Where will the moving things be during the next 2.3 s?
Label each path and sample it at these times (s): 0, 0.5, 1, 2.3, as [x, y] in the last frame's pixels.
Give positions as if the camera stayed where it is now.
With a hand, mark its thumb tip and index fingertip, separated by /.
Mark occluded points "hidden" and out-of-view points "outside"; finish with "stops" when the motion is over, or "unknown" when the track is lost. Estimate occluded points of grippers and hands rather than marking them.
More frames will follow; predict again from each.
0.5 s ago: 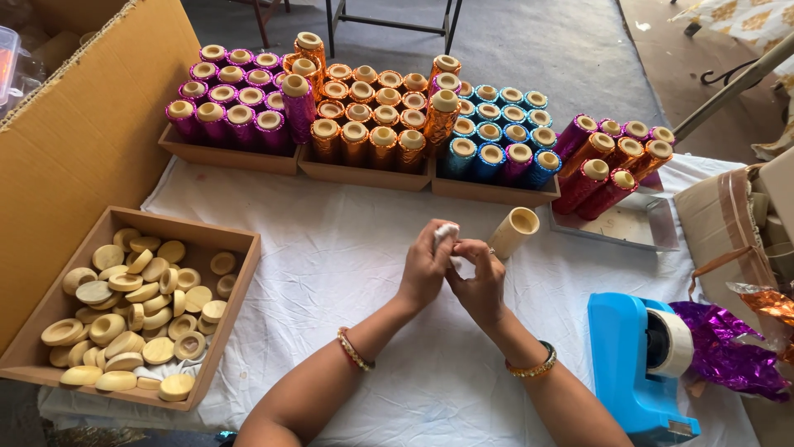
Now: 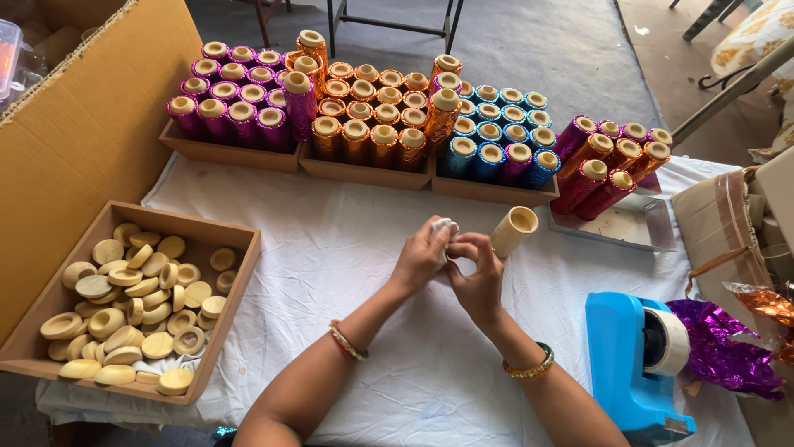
left hand: [447, 230]/[450, 232] [446, 232]/[447, 236] [437, 224]/[449, 233] [439, 229]/[459, 216]

